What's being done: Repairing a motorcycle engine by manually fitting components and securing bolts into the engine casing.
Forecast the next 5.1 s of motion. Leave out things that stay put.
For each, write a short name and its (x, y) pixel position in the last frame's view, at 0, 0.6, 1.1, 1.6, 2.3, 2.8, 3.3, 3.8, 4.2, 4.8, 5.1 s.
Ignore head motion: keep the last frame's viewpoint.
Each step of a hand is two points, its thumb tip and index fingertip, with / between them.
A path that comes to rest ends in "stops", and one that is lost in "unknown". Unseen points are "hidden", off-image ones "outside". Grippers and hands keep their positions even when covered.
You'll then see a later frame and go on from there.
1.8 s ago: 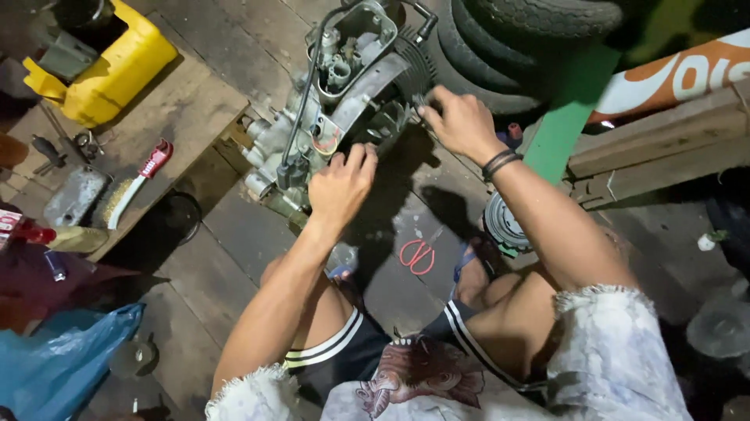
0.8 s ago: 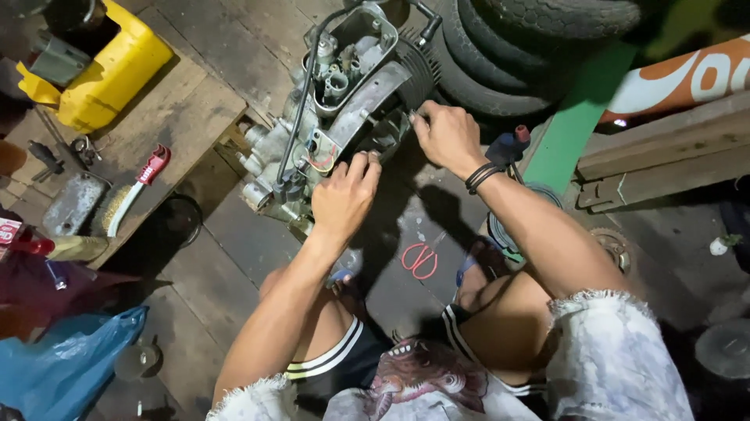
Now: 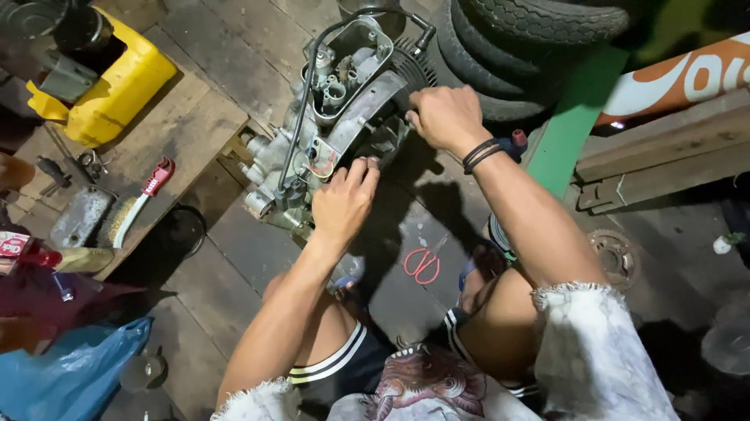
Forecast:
small metal pliers: hidden hidden hidden (419, 109) (425, 118) (416, 126) stops
left hand: (368, 167)/(369, 163) (364, 173)/(368, 155) (365, 172)/(369, 153) (360, 173)/(362, 166) (361, 181)/(361, 190) (364, 180)/(363, 192) (365, 179)/(364, 191) (363, 177)/(364, 186) stops
right hand: (417, 115)/(417, 109) (413, 112)/(426, 110) (414, 114)/(427, 116) (427, 109)/(435, 109) (429, 126)/(431, 127) (422, 134)/(424, 136) (419, 130)/(423, 133) (415, 126)/(422, 128) (419, 132)/(426, 135) (416, 129)/(425, 130) (415, 125)/(423, 128)

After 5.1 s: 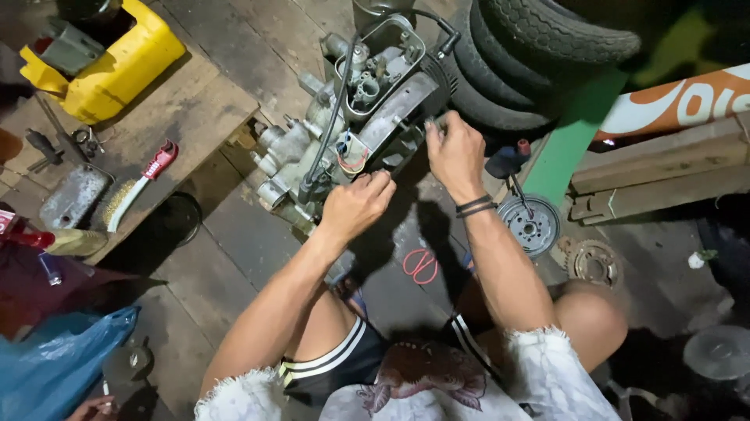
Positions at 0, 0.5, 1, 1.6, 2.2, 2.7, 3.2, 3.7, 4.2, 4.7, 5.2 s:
small metal pliers: (431, 123) (433, 124) (457, 139) (442, 140) (428, 156) (426, 146) (426, 148) (427, 151) (425, 150) stops
left hand: (384, 179)/(385, 181) (384, 180)/(386, 183) (384, 178)/(386, 175) (382, 187)/(381, 185) (380, 183)/(376, 196) (384, 184)/(378, 196) (382, 182)/(379, 193) stops
right hand: (432, 128)/(440, 131) (433, 130)/(440, 131) (457, 147)/(458, 148) (441, 150)/(444, 145) (425, 159)/(435, 156) (425, 151)/(427, 146) (423, 154)/(427, 157) (424, 159)/(430, 162) (423, 158)/(427, 157) (425, 156)/(426, 153) (422, 151)/(424, 149)

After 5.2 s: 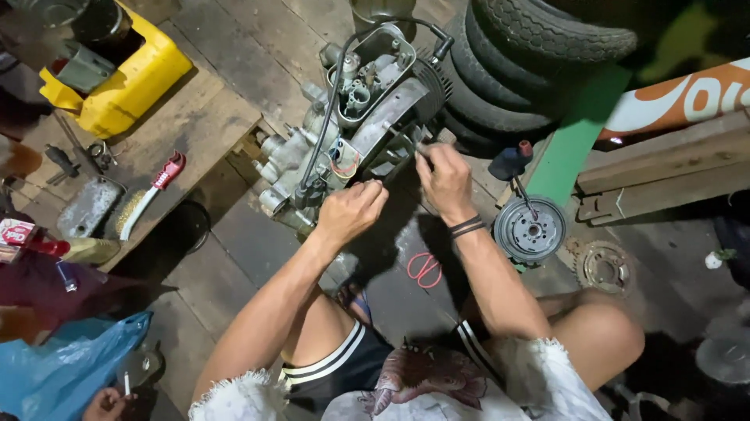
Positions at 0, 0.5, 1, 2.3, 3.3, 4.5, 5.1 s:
small metal pliers: (421, 149) (425, 146) (428, 147) (435, 148) (426, 169) (421, 155) (425, 157)
right hand: (417, 154)/(420, 153) (419, 151)/(425, 151) (421, 154)/(426, 152) (428, 151)/(433, 154) (427, 179)/(429, 174) (415, 159)/(419, 159) (425, 160)/(424, 159)

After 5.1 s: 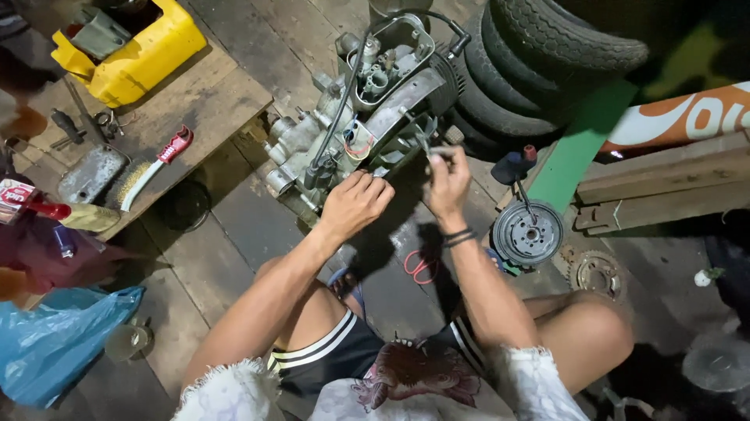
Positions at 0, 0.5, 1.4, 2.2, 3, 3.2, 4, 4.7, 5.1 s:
right hand: (435, 153)/(434, 153) (430, 163)/(431, 158) (424, 164)/(428, 163) (427, 163)/(430, 162) (426, 152)/(429, 151) (431, 157)/(432, 154) (437, 163)/(446, 157) (446, 167)/(455, 165) (446, 167)/(451, 161)

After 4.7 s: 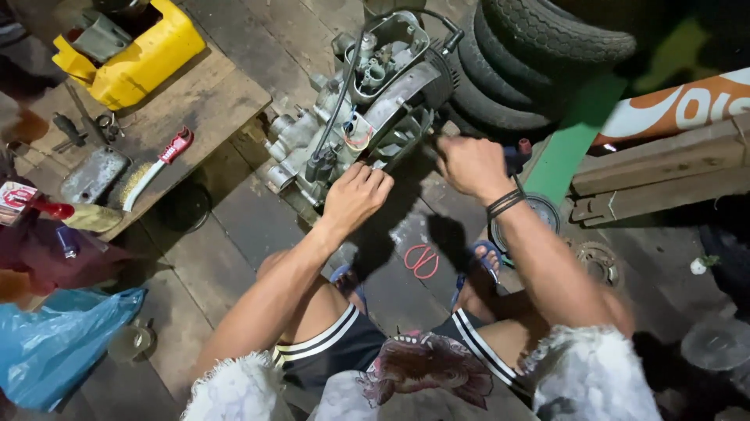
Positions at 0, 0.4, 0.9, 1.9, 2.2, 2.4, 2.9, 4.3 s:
small metal pliers: (436, 141) (438, 140) (458, 148) (430, 119) (433, 138) (422, 122) (425, 130) (427, 110)
left hand: (383, 174)/(379, 179) (381, 175)/(377, 179) (393, 196)/(390, 194) (360, 212)/(367, 199) (375, 211)/(367, 200) (373, 202)/(367, 192) (371, 190)/(368, 189) (377, 194)/(372, 192)
right hand: (443, 160)/(452, 158) (443, 160)/(448, 155) (473, 148)/(479, 149) (428, 131)/(434, 143) (451, 143)/(457, 145) (429, 138)/(432, 142) (436, 127)/(443, 121) (428, 112)/(444, 111)

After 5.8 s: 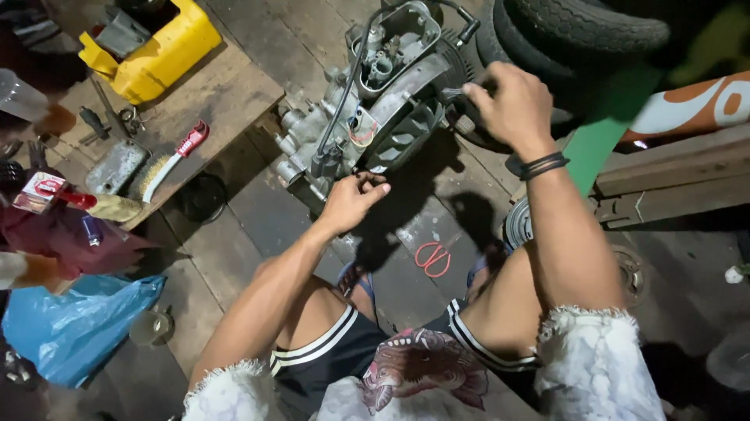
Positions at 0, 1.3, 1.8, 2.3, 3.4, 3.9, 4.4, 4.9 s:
small metal pliers: (458, 92) (472, 88) (476, 89) (487, 88) (434, 141) (427, 130) stops
left hand: (383, 189)/(380, 186) (388, 182)/(381, 172) (394, 183)/(386, 166) (395, 177)/(381, 171) (390, 195)/(382, 183) (392, 190)/(385, 181) stops
right hand: (472, 89)/(488, 88) (484, 99)/(489, 86) (487, 101)/(490, 94) (497, 104)/(499, 97) (444, 154)/(451, 148) (433, 142)/(443, 140) stops

